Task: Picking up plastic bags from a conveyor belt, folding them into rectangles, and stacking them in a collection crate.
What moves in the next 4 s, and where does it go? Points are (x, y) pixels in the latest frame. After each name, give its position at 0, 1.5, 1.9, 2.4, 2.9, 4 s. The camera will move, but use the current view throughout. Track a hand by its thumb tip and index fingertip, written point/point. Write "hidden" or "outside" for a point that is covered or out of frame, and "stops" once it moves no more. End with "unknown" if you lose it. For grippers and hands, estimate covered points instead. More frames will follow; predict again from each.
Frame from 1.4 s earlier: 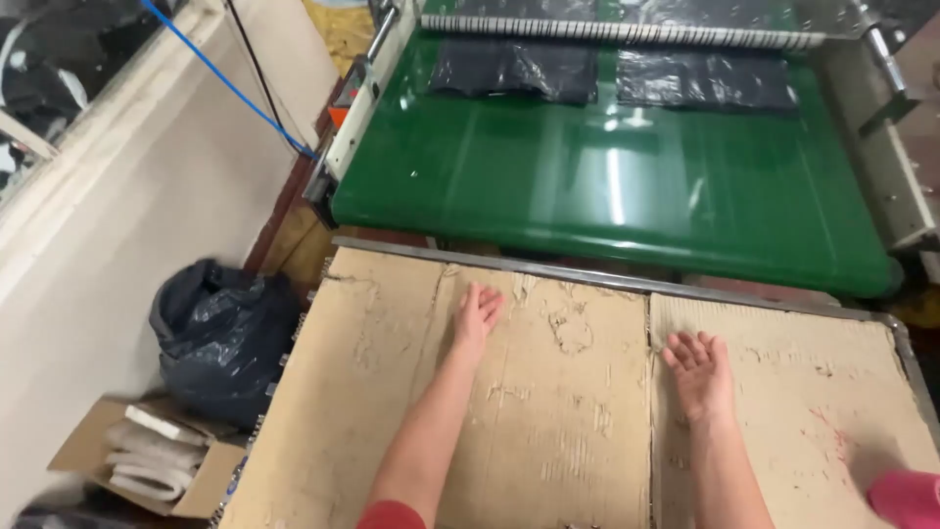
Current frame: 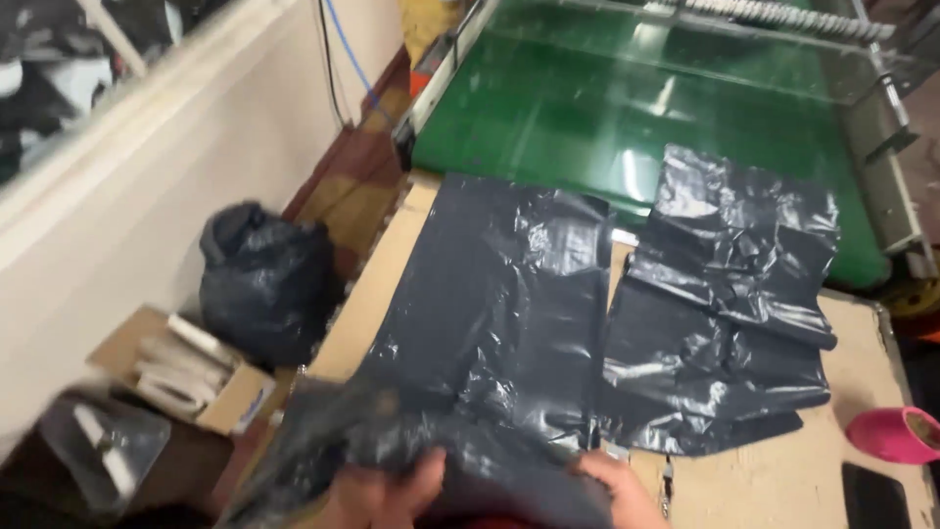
black plastic bag: (470, 353) (510, 307) (509, 311) (515, 351) (503, 356) (506, 382)
left hand: (430, 470)/(441, 453) (535, 341)/(530, 296) (505, 270)/(501, 271) (435, 273)/(441, 287) (522, 371)/(503, 328) (444, 374)/(441, 373)
right hand: (568, 484)/(566, 486) (596, 246)/(609, 219) (580, 244)/(583, 232) (581, 422)/(573, 409) (513, 368)/(537, 325) (557, 415)/(550, 425)

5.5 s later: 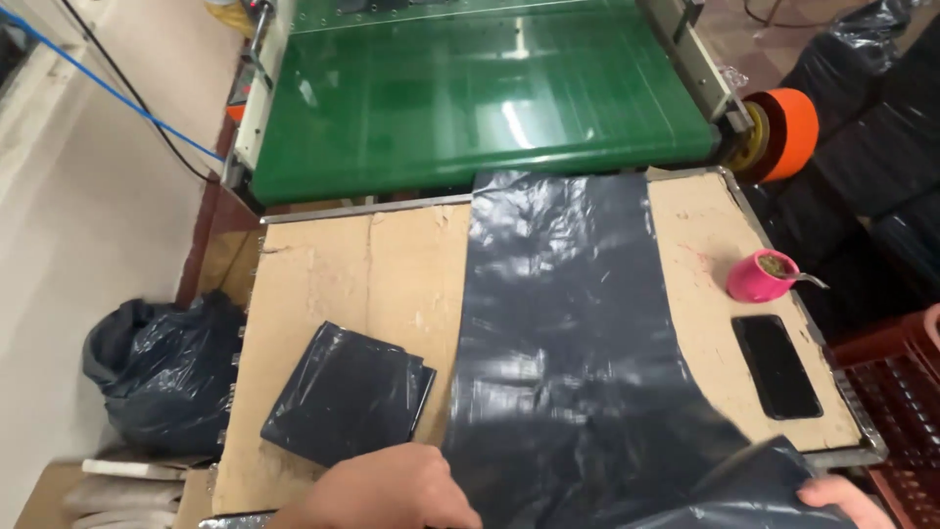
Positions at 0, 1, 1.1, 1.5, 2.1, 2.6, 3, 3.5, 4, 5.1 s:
black plastic bag: (576, 375) (555, 316) (559, 317) (559, 315) (550, 315) (561, 360) (563, 367) (561, 369) (635, 394) (441, 407)
left hand: outside (475, 276)/(449, 278) (474, 316)/(447, 312) (487, 370)/(458, 348) (539, 297)/(544, 275) (470, 283)/(475, 291) (549, 347)/(536, 305) (506, 439)/(497, 434) (579, 334)/(574, 372) (366, 407)/(356, 411)

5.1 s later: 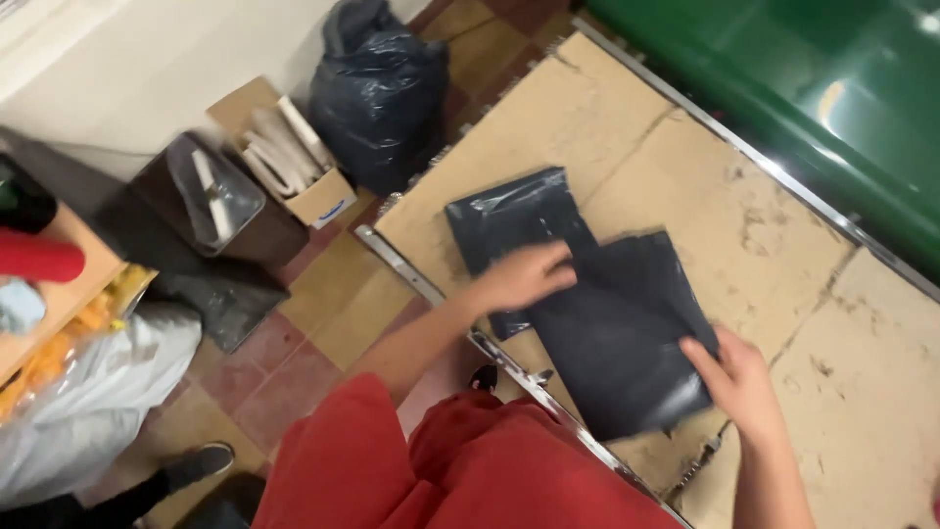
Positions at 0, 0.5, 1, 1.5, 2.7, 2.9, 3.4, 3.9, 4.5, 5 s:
black plastic bag: (511, 223) (529, 247) (537, 247) (610, 314) outside outside hidden hidden hidden hidden
black plastic bag: (624, 335) (521, 242) (531, 240) (654, 329) outside outside outside hidden hidden hidden
left hand: (575, 278)/(559, 271) (498, 191)/(480, 184) (518, 216)/(502, 178) (651, 291)/(668, 265) outside outside outside (746, 506)/(742, 506) (558, 306)/(553, 284) (604, 261)/(592, 263)
right hand: (685, 342)/(689, 345) (568, 243)/(579, 229) (478, 341)/(472, 298) (651, 347)/(679, 324) outside outside outside outside (703, 354)/(770, 345) (704, 352)/(763, 341)

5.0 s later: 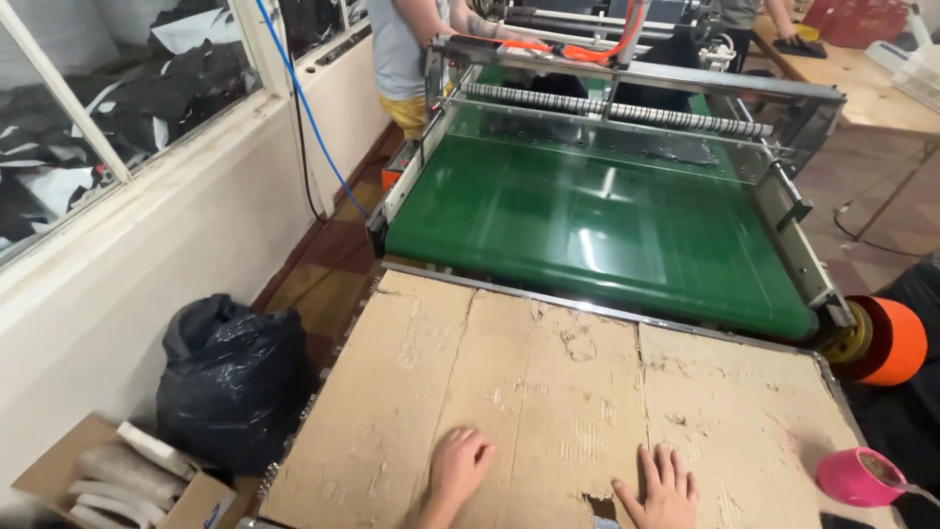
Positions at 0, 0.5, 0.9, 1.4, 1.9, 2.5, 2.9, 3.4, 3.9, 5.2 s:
black plastic bag: (540, 118) (540, 118) (540, 118) (540, 118) (540, 118) (540, 118) (540, 118) (492, 261) (440, 437) (466, 408)
black plastic bag: (661, 132) (661, 132) (661, 132) (661, 132) (661, 132) (661, 132) (661, 132) (678, 297) (683, 370) (683, 370)
left hand: (489, 444)/(481, 450) (491, 444)/(479, 451) (490, 444)/(479, 453) (491, 435)/(483, 444) (511, 326)/(510, 334) (507, 276)/(508, 290) (495, 255)/(502, 272) (476, 310)/(470, 319) outside (474, 431)/(458, 401)
right hand: (612, 478)/(643, 441) (611, 477)/(643, 440) (611, 479)/(642, 443) (615, 472)/(644, 445) (667, 355)/(658, 355) (674, 322)/(662, 323) (689, 290)/(666, 309) (661, 387)/(652, 386) (556, 516)/(544, 518) (551, 360)/(561, 333)

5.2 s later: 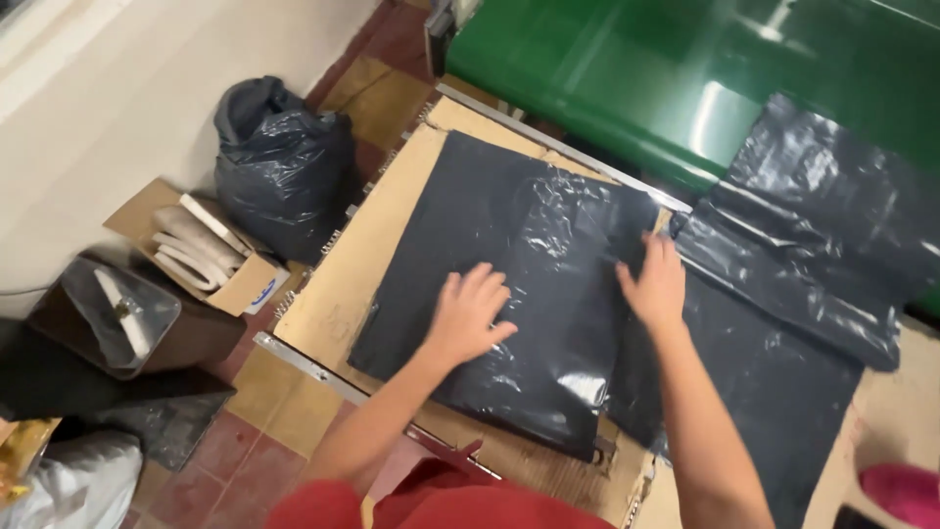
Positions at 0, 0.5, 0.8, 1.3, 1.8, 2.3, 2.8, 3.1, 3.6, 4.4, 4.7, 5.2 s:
black plastic bag: (507, 287) (507, 294) (495, 330) (482, 369) (482, 365) (492, 368) (505, 374) (518, 366) (432, 327) stops
black plastic bag: (793, 294) (793, 294) (793, 294) (793, 294) (793, 294) (793, 294) (793, 294) (793, 294) (762, 320) (765, 376) (725, 384) (677, 393)
left hand: (506, 324)/(497, 290) (461, 232)/(501, 256) (401, 210)/(455, 240) (472, 322)/(470, 295) (482, 340)/(479, 294) (397, 392)/(402, 377) (437, 308)/(446, 341) (454, 327)/(440, 332) (593, 410)/(602, 356) (553, 428)/(607, 438) unknown
right hand: (619, 271)/(644, 243) (607, 227)/(621, 221) (591, 392)/(573, 379) (487, 413)/(515, 347) (503, 349)/(537, 316) (463, 415)/(483, 359) (522, 427)/(513, 432) (561, 407)/(547, 408) (762, 475)/(818, 514) outside unknown

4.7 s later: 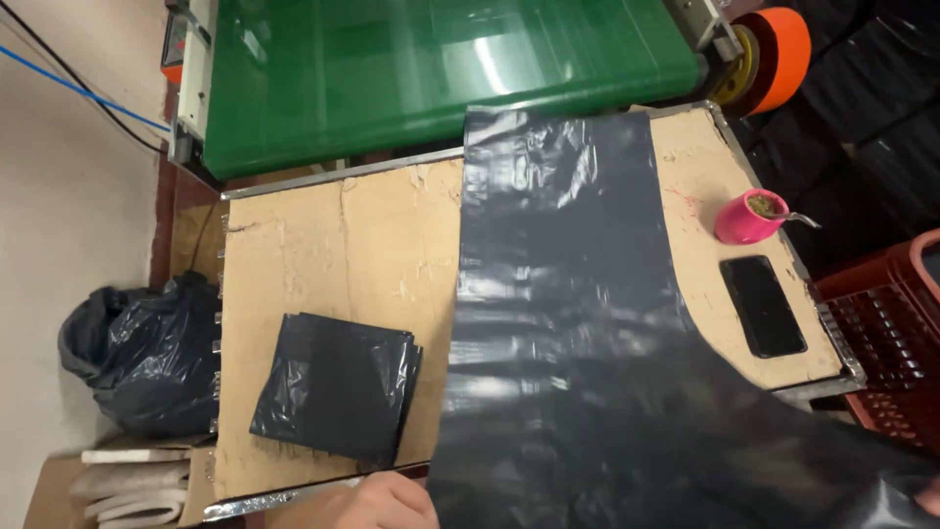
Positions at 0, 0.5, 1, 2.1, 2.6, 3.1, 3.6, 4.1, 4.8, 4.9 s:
black plastic bag: (574, 252) (567, 282) (567, 284) (570, 324) (565, 324) (574, 349) (628, 352) (621, 368) (362, 370) (362, 379)

